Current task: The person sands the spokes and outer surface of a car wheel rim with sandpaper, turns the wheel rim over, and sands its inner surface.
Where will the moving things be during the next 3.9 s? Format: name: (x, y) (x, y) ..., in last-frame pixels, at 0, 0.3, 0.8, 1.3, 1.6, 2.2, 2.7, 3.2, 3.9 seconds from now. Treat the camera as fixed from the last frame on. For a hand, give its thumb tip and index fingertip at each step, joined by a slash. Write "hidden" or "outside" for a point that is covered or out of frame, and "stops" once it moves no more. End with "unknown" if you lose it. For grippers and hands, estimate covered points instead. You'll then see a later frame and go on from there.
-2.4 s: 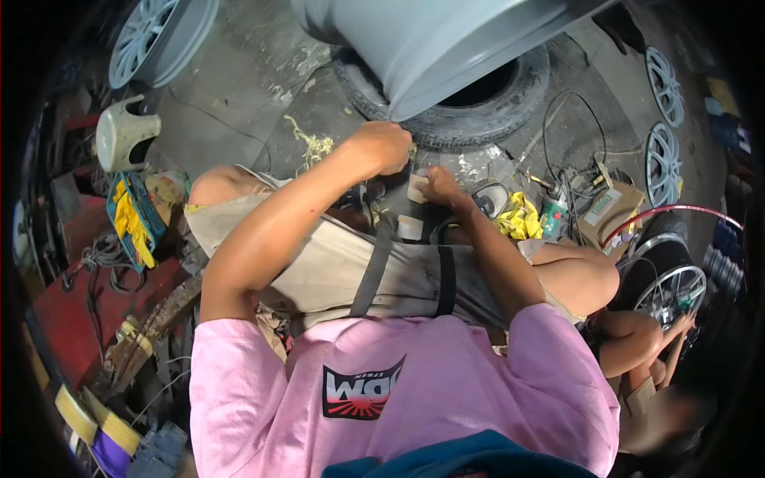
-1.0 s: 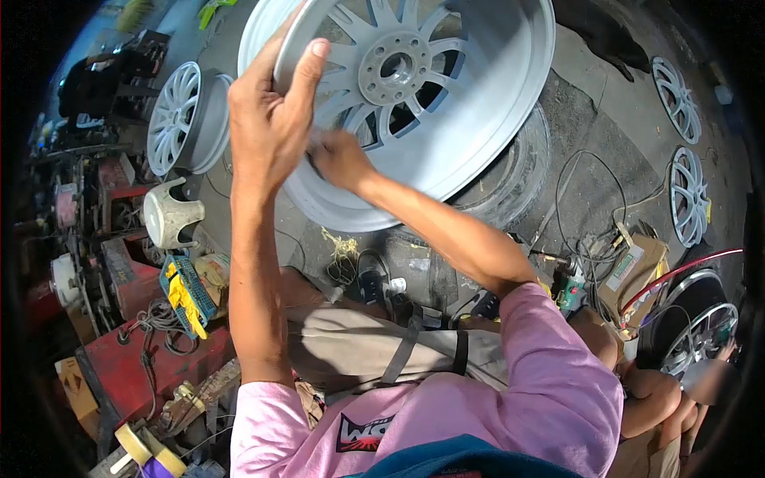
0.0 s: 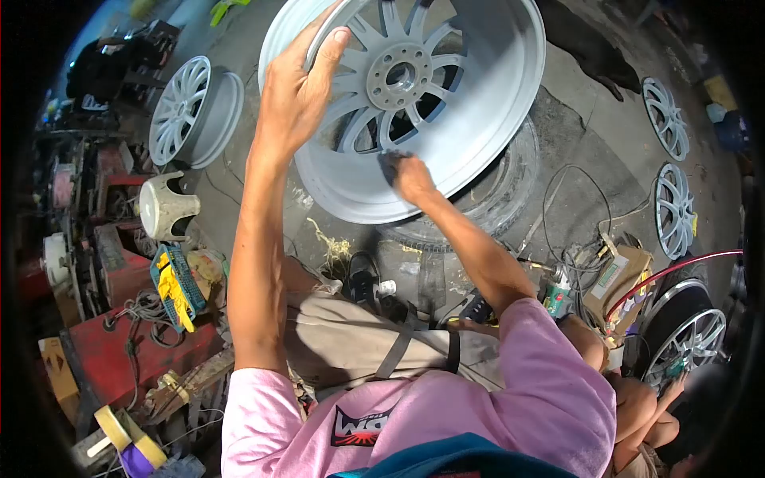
light gray primed wheel rim: (403, 93) (398, 88) (385, 83) (387, 89) (392, 95) (411, 112) (428, 101) (421, 93) (399, 115)
small tan sandpaper piece: (391, 160) (327, 161) (440, 124) (320, 132) (490, 155) (540, 98) (416, 234) (402, 228) (419, 236)
left hand: (344, 35)/(334, 10) (347, 41)/(334, 13) (333, 55)/(323, 18) (312, 34)/(322, 20) (352, 42)/(349, 19) (383, 68)/(408, 35) (282, 86)/(269, 71) (293, 140)/(314, 147) (277, 57)/(291, 53)
right hand: (386, 168)/(375, 159) (351, 173)/(332, 151) (436, 133)/(432, 122) (334, 145)/(317, 133) (484, 181)/(470, 159) (553, 124)/(543, 82) (413, 254)/(416, 235) (381, 244)/(398, 230) (401, 212)/(407, 229)

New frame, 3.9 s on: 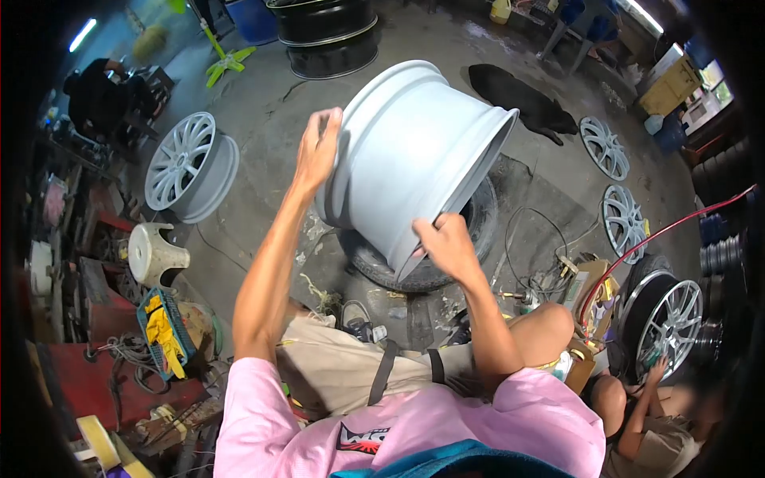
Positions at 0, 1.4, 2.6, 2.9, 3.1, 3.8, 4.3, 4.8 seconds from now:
light gray primed wheel rim: (409, 161) (401, 136) (399, 142) (402, 147) (403, 147) (395, 151) stops
small tan sandpaper piece: (423, 245) (442, 172) (353, 220) (480, 159) (470, 153) (357, 224) (430, 174) (432, 198)
left hand: (334, 114)/(331, 116) (369, 128)/(379, 89) (376, 100)/(366, 90) (365, 120)/(369, 90) (367, 120)/(369, 91) (366, 123)/(367, 96) (369, 123)/(366, 97) (430, 142)/(420, 118)
right hand: (411, 226)/(413, 243) (441, 186)/(435, 173) (366, 225)/(354, 221) (483, 177)/(474, 164) (476, 168)/(469, 153) (372, 230)/(370, 235) (429, 190)/(424, 175) (442, 186)/(426, 185)

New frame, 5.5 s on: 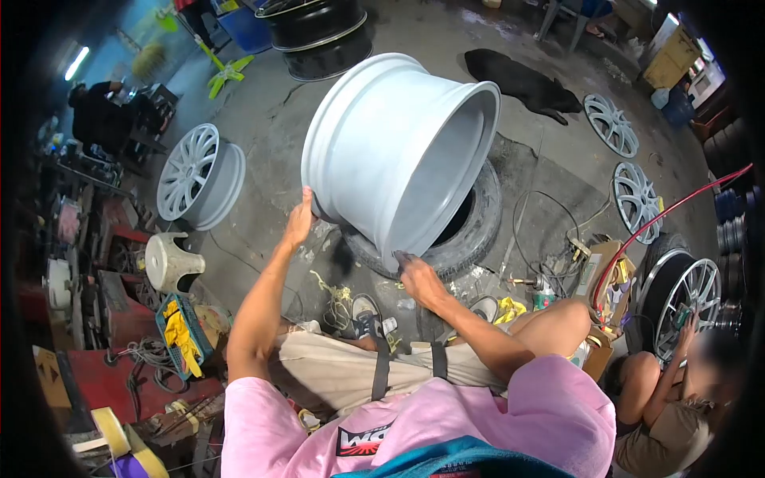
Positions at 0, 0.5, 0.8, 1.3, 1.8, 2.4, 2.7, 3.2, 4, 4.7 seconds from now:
light gray primed wheel rim: (397, 153) (399, 147) (400, 143) (407, 126) (390, 123) (379, 123) (381, 125) (381, 132) (379, 130) (385, 136)
small tan sandpaper piece: (403, 258) (399, 259) (401, 225) (427, 159) (440, 125) (408, 204) (448, 93) (388, 198) (431, 139) (461, 101)
left hand: (307, 189)/(319, 210) (299, 161)/(314, 164) (320, 103)/(307, 109) (401, 159)/(408, 110) (346, 129)/(349, 94) (338, 127)/(341, 92) (344, 125)/(347, 92) (354, 122)/(351, 96) (357, 122)/(352, 96) (357, 116)/(352, 91)
right hand: (405, 274)/(400, 254) (388, 273)/(395, 263) (399, 221)/(397, 233) (374, 230)/(368, 231) (446, 148)/(435, 136) (409, 207)/(403, 201) (469, 118)/(455, 108) (394, 185)/(382, 192) (346, 159)/(333, 165) (481, 120)/(462, 104)

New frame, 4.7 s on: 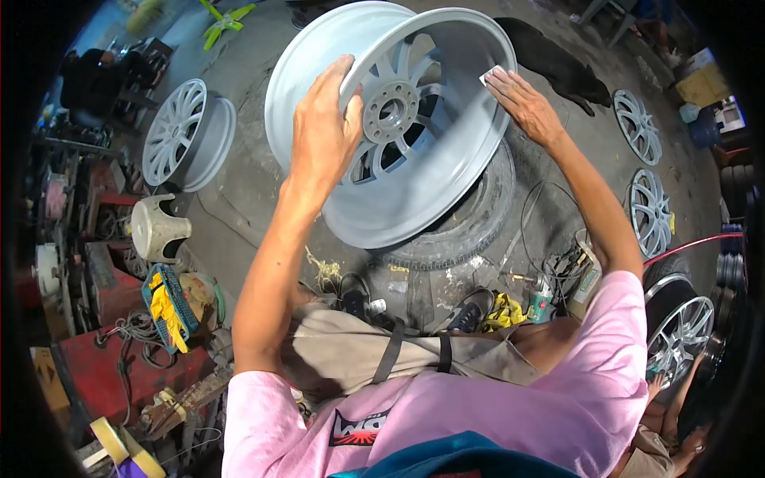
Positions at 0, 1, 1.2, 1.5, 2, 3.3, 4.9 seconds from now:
light gray primed wheel rim: (392, 122) (407, 128) (403, 130) (400, 130) (408, 135) (390, 116) (386, 114)
small tan sandpaper piece: (491, 78) (430, 236) (404, 244) (391, 241) (395, 257) (373, 236) (392, 203)
left hand: (355, 91)/(351, 57) (294, 121)/(276, 100) (285, 147)/(287, 143) (289, 154)/(303, 168) (293, 146)/(304, 161) (287, 70)/(298, 97) (290, 68)/(296, 85)
right hand: (512, 105)/(492, 83) (436, 237)/(431, 232) (411, 252)/(403, 238) (394, 250)/(386, 240) (399, 264)/(394, 256) (398, 231)/(387, 220) (380, 196)/(373, 190)

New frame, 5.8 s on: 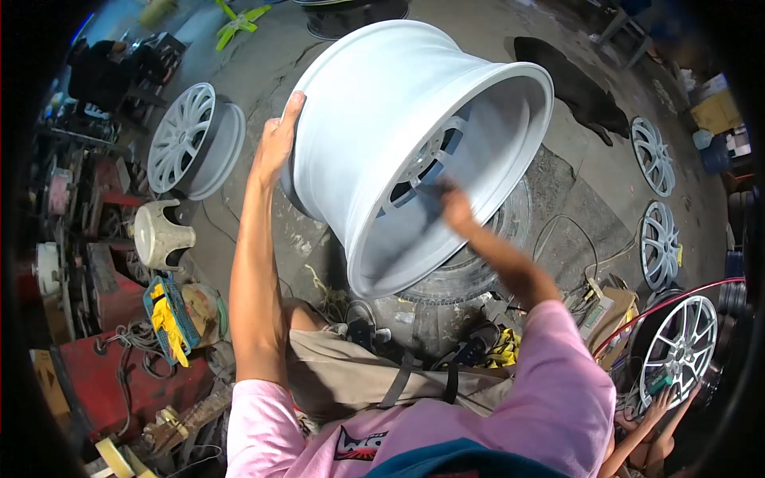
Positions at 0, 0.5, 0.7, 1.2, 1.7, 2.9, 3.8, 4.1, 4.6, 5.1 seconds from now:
small tan sandpaper piece: (442, 189) (458, 136) (449, 128) (434, 123) (381, 186) hidden hidden hidden (374, 180) (388, 185)
right hand: (438, 200)/(434, 186) (468, 144)/(461, 125) (444, 135)/(443, 120) (432, 132)/(418, 115) (383, 180)/(374, 175) (404, 90)/(405, 76) (364, 150)/(351, 134) (356, 181)/(344, 167) (369, 198)/(364, 186) (384, 194)/(387, 183)

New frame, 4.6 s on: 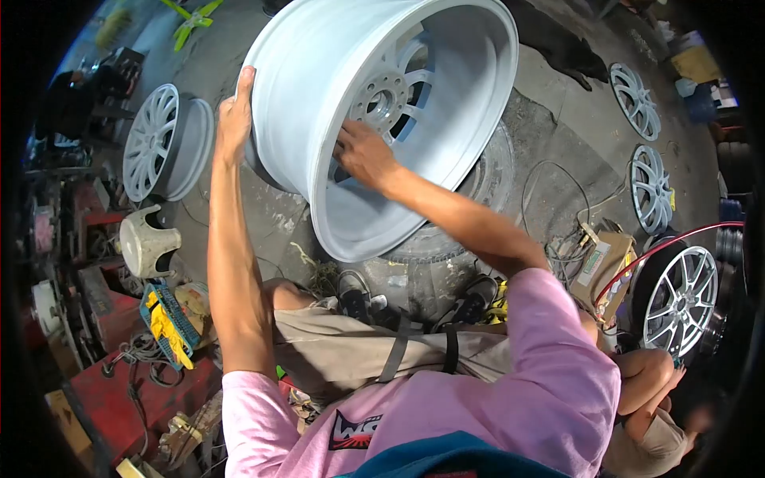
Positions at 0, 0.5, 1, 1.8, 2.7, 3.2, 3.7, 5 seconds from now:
small tan sandpaper piece: (341, 141) (355, 143) (348, 187) (378, 152) (407, 117) (423, 93) (429, 78) (364, 155)
right hand: (338, 160)/(332, 149) (353, 152)/(354, 141) (347, 181)/(343, 176) (382, 142)/(376, 137) (410, 112)/(407, 106) (430, 89)/(420, 86) (436, 79)/(426, 73) (369, 153)/(362, 146)

